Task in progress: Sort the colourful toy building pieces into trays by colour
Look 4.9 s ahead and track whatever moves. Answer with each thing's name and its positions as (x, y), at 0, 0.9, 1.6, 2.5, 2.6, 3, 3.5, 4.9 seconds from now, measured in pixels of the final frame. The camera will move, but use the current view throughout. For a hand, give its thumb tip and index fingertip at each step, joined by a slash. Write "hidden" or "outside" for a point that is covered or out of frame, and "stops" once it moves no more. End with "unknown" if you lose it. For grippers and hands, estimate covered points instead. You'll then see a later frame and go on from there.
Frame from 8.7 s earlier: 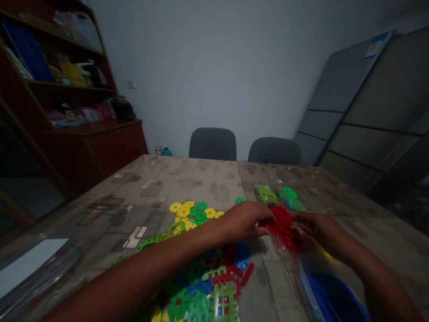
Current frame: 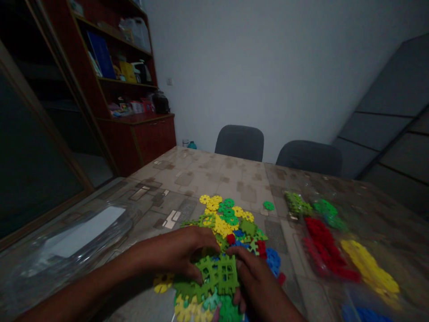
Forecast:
stack of olive green square pieces: (220, 275) (219, 270) (247, 261) (284, 211) (286, 207) (295, 196) stops
left hand: (203, 283)/(225, 257) (202, 303)/(217, 260) (216, 263)/(225, 232) (204, 235)/(216, 224) (203, 231)/(214, 221) (187, 230)/(195, 222) (200, 259)/(215, 248) (205, 254)/(211, 243)
right hand: (230, 259)/(222, 257) (231, 255)/(225, 253) (251, 257)/(243, 240) unknown

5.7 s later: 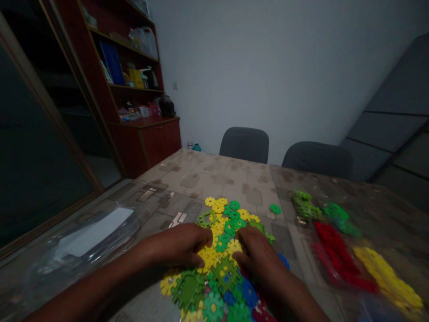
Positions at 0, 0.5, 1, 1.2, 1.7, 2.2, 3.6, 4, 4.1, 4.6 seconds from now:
bunch of yellow gear pieces: hidden (238, 243) (235, 250) (242, 239) (242, 242) (225, 248) (394, 263) hidden hidden hidden
left hand: (197, 269)/(205, 253) (196, 253)/(211, 241) (205, 252)/(209, 240) (199, 259)/(205, 252) (193, 272)/(206, 253) (214, 250)/(215, 242) (204, 224)/(207, 223) (186, 240)/(193, 230) (182, 248)/(195, 233) (186, 260)/(208, 237)
right hand: (239, 256)/(235, 245) (240, 248)/(234, 242) (240, 257)/(235, 254) (246, 245)/(244, 247) (244, 247)/(244, 247) (228, 242)/(230, 244) (414, 261)/(408, 268) (326, 271)/(314, 259) (291, 283)/(277, 276) (217, 245)/(211, 239)

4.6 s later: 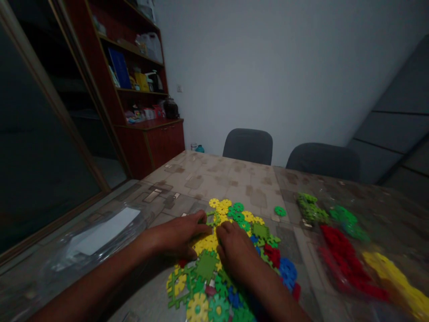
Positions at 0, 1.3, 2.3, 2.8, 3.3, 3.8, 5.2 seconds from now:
left hand: (190, 260)/(213, 238) (210, 271)/(216, 255) (202, 254)/(207, 258) (200, 293)/(212, 258) (200, 275)/(217, 260) (202, 267)/(214, 263) (214, 253)/(215, 236)
right hand: (221, 246)/(215, 240) (240, 270)/(230, 253) (244, 266)/(232, 262) (249, 263)/(235, 260) (244, 260)/(237, 261) (236, 272)/(225, 251) (248, 261)/(237, 248)

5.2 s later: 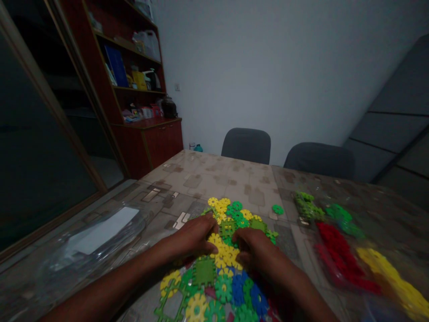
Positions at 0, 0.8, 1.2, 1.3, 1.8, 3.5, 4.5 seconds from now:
left hand: (213, 251)/(214, 235) (213, 250)/(213, 247) (209, 257)/(212, 252) (207, 253)/(212, 251) (214, 256)/(213, 251) (205, 233)/(211, 227) (213, 247)/(220, 238)
right hand: (247, 259)/(236, 247) (252, 278)/(242, 259) (247, 270)/(238, 258) (241, 265)/(231, 253) (236, 260)/(235, 248) (347, 281)/(331, 262) (244, 231)/(236, 220)

